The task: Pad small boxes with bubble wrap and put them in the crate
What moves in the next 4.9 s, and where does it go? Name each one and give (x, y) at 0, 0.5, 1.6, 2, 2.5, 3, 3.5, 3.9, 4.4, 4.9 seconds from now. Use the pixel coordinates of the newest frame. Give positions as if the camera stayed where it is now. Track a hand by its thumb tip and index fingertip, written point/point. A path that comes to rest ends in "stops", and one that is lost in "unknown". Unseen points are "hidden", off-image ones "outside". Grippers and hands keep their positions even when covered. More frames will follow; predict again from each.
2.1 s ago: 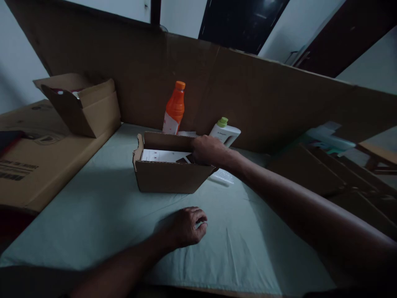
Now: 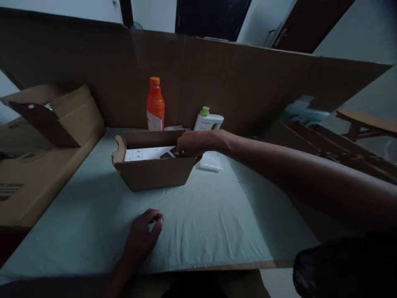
bubble wrap strip: hidden hidden (217, 137) (214, 201) (214, 202) (218, 212) (218, 204) (217, 211) (218, 214) (218, 231)
bubble wrap strip: (210, 162) (210, 162) (210, 162) (210, 162) (210, 162) (211, 163) (223, 152) (220, 160) (225, 177) (219, 190)
left hand: (160, 219)/(162, 219) (160, 220)/(163, 219) (160, 219)/(162, 218) (164, 224)/(164, 224) (211, 235)/(219, 222) (211, 236)/(217, 235) (206, 226)/(211, 226) (208, 239)/(214, 241) (207, 240)/(214, 243) (208, 243)/(214, 246)

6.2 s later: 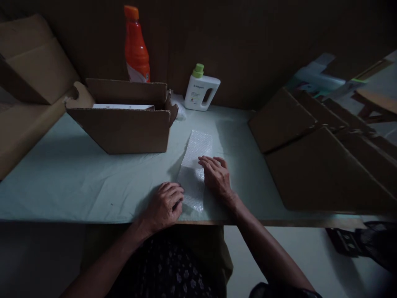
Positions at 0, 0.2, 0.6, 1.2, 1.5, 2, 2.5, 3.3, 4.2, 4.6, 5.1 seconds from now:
bubble wrap strip: (192, 192) (191, 191) (192, 191) (200, 168) (197, 167) (194, 175) (194, 173) (191, 167) (183, 195) (178, 181) (187, 183)
bubble wrap strip: (197, 155) (197, 152) (199, 156) (204, 152) (203, 151) (195, 160) (194, 159) (194, 157) (192, 189) (178, 181) (187, 183)
left hand: (179, 199)/(184, 202) (179, 199)/(184, 202) (180, 199)/(184, 201) (194, 158)/(196, 160) (193, 159)/(196, 155) (185, 181)/(191, 178) (186, 177)/(190, 169) (182, 171)/(180, 163) (185, 192)/(186, 183) (182, 184)/(176, 176) (187, 195)/(176, 171)
right hand: (205, 165)/(196, 163) (203, 169)/(194, 166) (202, 181)/(193, 170) (221, 170)/(214, 163) (198, 178)/(195, 171) (200, 180)/(195, 179) (200, 182)/(194, 179) (196, 173)/(191, 169) (197, 183)/(193, 175) (180, 196)/(177, 180) (193, 177)/(182, 180)

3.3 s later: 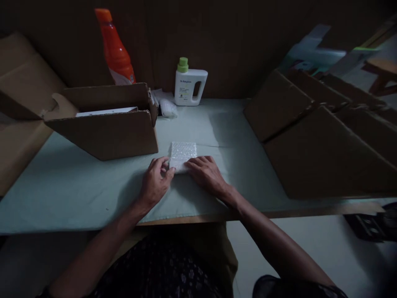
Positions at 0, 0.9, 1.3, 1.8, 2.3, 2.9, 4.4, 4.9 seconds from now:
bubble wrap strip: (181, 166) (168, 195) (163, 182) (173, 183) (171, 186) (161, 194) hidden (135, 108)
bubble wrap strip: (183, 156) (176, 189) (163, 182) (173, 183) (171, 186) (161, 194) hidden (135, 108)
left hand: (173, 171)/(171, 163) (172, 192)/(176, 182) (172, 184)/(167, 176) (175, 195)/(167, 172) (173, 195)/(177, 189) (171, 210)/(171, 205) (163, 166)/(169, 164) (142, 163)/(147, 160)
right hand: (189, 172)/(184, 168) (185, 182)/(182, 174) (167, 196)/(165, 181) (181, 176)/(172, 180) (179, 180)/(179, 179) (174, 196)/(170, 187) (144, 112)/(145, 110) (162, 97)/(162, 98)

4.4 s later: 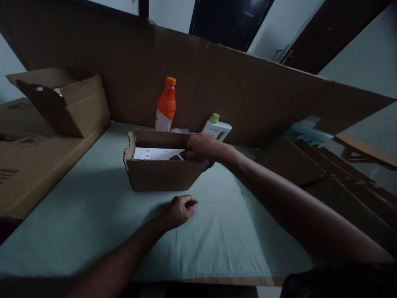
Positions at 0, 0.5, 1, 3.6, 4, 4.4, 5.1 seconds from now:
small cardboard box with white carton: (166, 166) (166, 166) (171, 164) hidden hidden hidden (278, 166)
small cardboard box with snack packets: (67, 103) (67, 103) (67, 103) (67, 103) (78, 101) (109, 128) (155, 177)
left hand: (196, 208)/(199, 205) (186, 206)/(187, 202) unknown
right hand: (190, 155)/(189, 152) (227, 157)/(221, 154) (195, 180)/(197, 164) (156, 223)/(145, 210) (153, 213)/(143, 212) (174, 178)/(169, 172) (189, 164)/(178, 170)

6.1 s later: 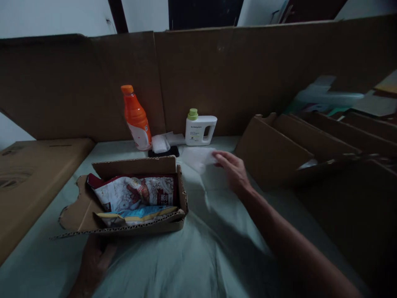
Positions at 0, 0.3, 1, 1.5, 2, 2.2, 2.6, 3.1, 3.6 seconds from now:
small cardboard box with snack packets: (130, 200) (127, 200) (163, 200) (149, 186) stops
long bubble wrap sheet: (198, 158) (232, 190) (232, 190) (232, 190) (259, 226) (251, 290) outside (150, 258) (164, 245)
left hand: (116, 235)/(113, 222) (118, 235)/(113, 218) (127, 246)/(125, 244) (132, 223)/(125, 203) (174, 279)/(167, 236) (190, 277)/(180, 227) outside (136, 250)/(142, 231) (134, 250)/(143, 232)
right hand: (213, 156)/(208, 154) (246, 194)/(248, 177) (193, 225)/(194, 209) (210, 208)/(205, 191) (281, 239)/(263, 222) outside/(255, 277) outside/(236, 272) (165, 283)/(156, 273) (231, 225)/(230, 218)

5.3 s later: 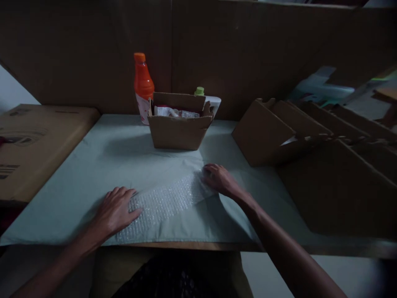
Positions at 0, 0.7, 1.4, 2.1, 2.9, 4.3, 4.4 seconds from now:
long bubble wrap sheet: (166, 201) (175, 224) (172, 197) (171, 196) (174, 200) (194, 203) (207, 199)
left hand: (139, 204)/(136, 196) (170, 169)/(180, 157) (163, 218)/(164, 195) (162, 220)/(165, 206) (156, 222)/(154, 208) (178, 210)/(177, 200) (173, 187)/(173, 175)

